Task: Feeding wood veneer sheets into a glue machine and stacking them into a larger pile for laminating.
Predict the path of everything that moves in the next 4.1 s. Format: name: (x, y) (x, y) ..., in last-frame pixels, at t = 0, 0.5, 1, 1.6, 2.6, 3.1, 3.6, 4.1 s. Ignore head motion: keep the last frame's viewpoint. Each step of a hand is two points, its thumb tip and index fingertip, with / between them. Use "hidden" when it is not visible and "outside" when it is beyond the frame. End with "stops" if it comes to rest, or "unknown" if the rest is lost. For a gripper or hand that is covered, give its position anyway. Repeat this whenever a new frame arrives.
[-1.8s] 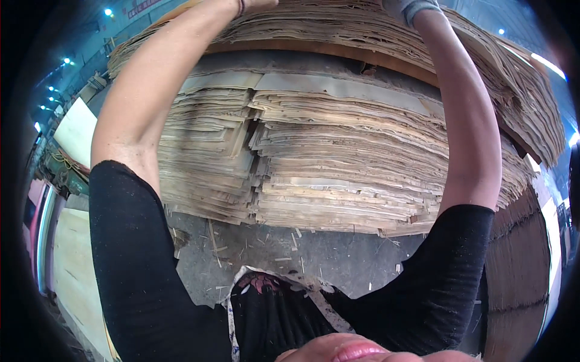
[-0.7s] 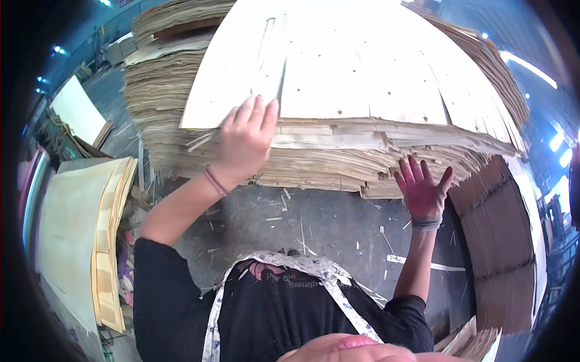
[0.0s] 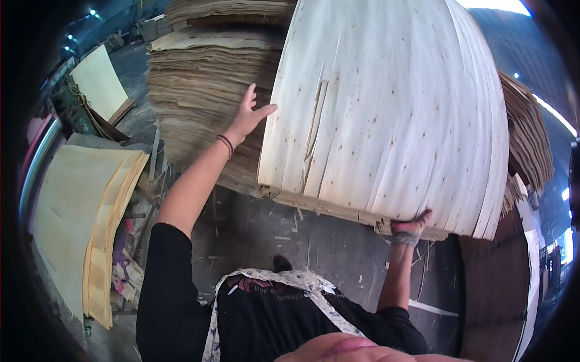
bundle of pale veneer sheets: (390, 109) (388, 95) (331, 73) (279, 74) (143, 196) (155, 202) stops
knotty veneer sheet with a split: hidden hidden hidden hidden (234, 157) (227, 149) (247, 114) (219, 147)
veneer sheet with small dots: (390, 104) (387, 99) (335, 75) (281, 75) (129, 195) (143, 198) stops
left hand: (275, 105)/(255, 85) (286, 96)/(293, 100) (261, 154)/(264, 149) (247, 166)/(244, 157) (133, 269)/(121, 273) (200, 275)/(192, 273) (206, 241)/(199, 238) (202, 222)/(188, 227)
right hand: (427, 210)/(418, 196) (406, 227)/(395, 215) (344, 175)/(328, 177) (288, 163)/(275, 172) (235, 188)/(229, 195) (258, 177)/(250, 180) (280, 104)/(278, 103) (223, 199)/(218, 196)

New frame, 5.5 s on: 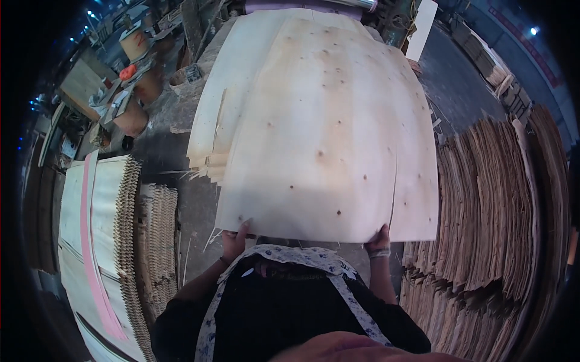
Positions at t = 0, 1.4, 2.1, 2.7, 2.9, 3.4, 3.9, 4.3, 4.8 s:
bundle of pale veneer sheets: (299, 113) (299, 113) (299, 117) (300, 106) (297, 104) (284, 91) (282, 87) (272, 76) (272, 76)
knotty veneer sheet with a split: (331, 127) (302, 95) (326, 96) (315, 91) (314, 91) (299, 89) (296, 81) (287, 75) (275, 56)
left hand: (247, 223)/(244, 216) (196, 171)/(203, 175) (183, 157)/(189, 156) (210, 179)/(221, 188) (220, 178)/(234, 176) (202, 161)/(216, 165) (208, 145)/(215, 154) (222, 128)/(217, 131) (223, 94)/(218, 93)
right hand: (386, 223)/(376, 217) (391, 171)/(377, 177) (411, 132)/(410, 139) (413, 152)/(422, 173) (416, 157)/(420, 178) (411, 169)/(415, 187) (411, 157)/(405, 164) (399, 168)/(401, 174) (339, 128)/(318, 136)

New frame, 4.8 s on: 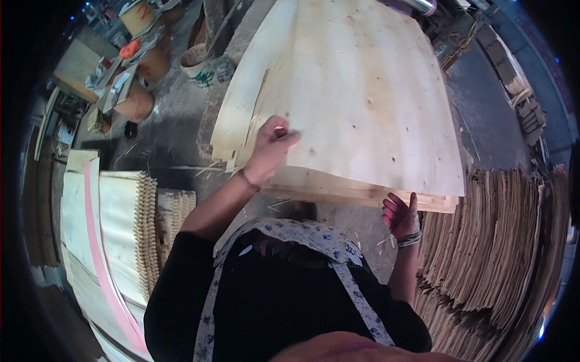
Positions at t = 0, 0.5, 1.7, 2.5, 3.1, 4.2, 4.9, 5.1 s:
knotty veneer sheet with a split: (367, 91) (348, 49) hidden hidden hidden hidden hidden hidden
knotty veneer sheet: hidden (359, 145) (372, 85) (362, 44) (363, 13) hidden hidden hidden
veneer sheet with small dots: hidden hidden hidden (336, 138) (325, 98) (348, 80) (342, 34) (345, 18)
left hand: (294, 138)/(286, 135) (253, 142)/(250, 134) (280, 149)/(276, 133) (251, 157)/(248, 147) (226, 144)/(210, 139) (196, 118)/(197, 116) (212, 132)/(206, 128) (225, 140)/(214, 133)
right hand: (417, 195)/(392, 194) (381, 111)/(371, 115) (386, 183)/(366, 197) (375, 97)/(371, 96) (356, 115)/(350, 110) (361, 160)/(342, 166) (354, 71)/(345, 75) (343, 64)/(338, 65)

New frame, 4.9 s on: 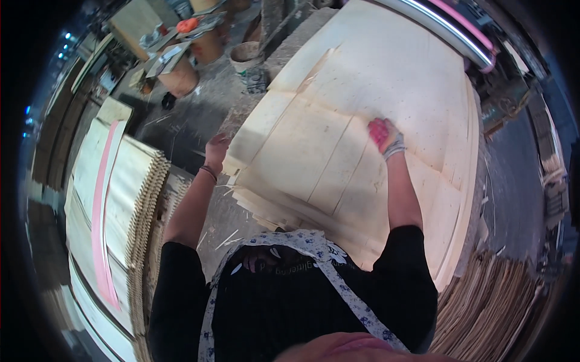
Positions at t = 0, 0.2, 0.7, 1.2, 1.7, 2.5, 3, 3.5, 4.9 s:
veneer sheet with small dots: (381, 77) (389, 59) (408, 43) (408, 43) hidden hidden hidden hidden hidden
veneer sheet with long cracks: (335, 167) (335, 167) (358, 150) (354, 156) (398, 162) (413, 94) (401, 52) (401, 52) hidden
pale veneer sheet with a notch: hidden hidden hidden hidden (340, 212) (340, 212) (340, 212) (368, 139) (388, 109)
narrow veneer strip: hidden hidden hidden hidden hidden hidden (287, 111) (293, 104) (170, 206)
left hand: (229, 140)/(226, 134) (239, 151)/(231, 141) (265, 155)/(263, 143) (262, 159)/(263, 151) (280, 136)/(280, 132) (278, 123)/(272, 113) (247, 156)/(236, 142) (277, 130)/(269, 124) (186, 215)/(190, 217)
right hand: (387, 118)/(377, 119) (378, 107)/(374, 106) (355, 213)/(340, 214) (369, 234)/(351, 231) (412, 236)/(398, 228) (422, 168)/(411, 166) (401, 167)/(394, 160) (368, 225)/(354, 221) (406, 175)/(403, 170)

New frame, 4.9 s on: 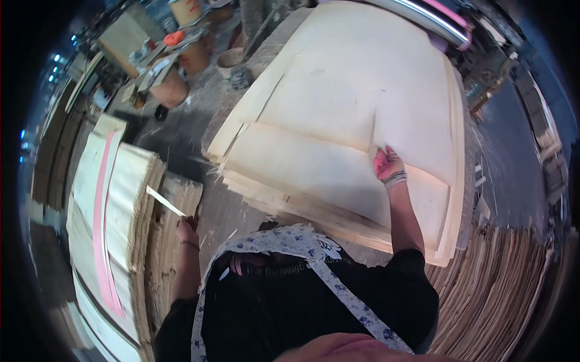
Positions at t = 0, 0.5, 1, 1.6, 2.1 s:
pale veneer sheet with a notch: (362, 86) (348, 99) (359, 76) (371, 39) (375, 21)
plain pale veneer sheet: (331, 176) (331, 176) (331, 176) (331, 176) (347, 118)
left hand: (182, 211)/(186, 212) (212, 200)/(212, 195) (243, 183)/(231, 168) (244, 182)/(229, 170) (230, 151)/(227, 150)
right hand: (392, 150)/(387, 146) (425, 185)/(423, 184) (391, 145)/(387, 143) (388, 109)/(383, 109) (356, 192)/(340, 196)

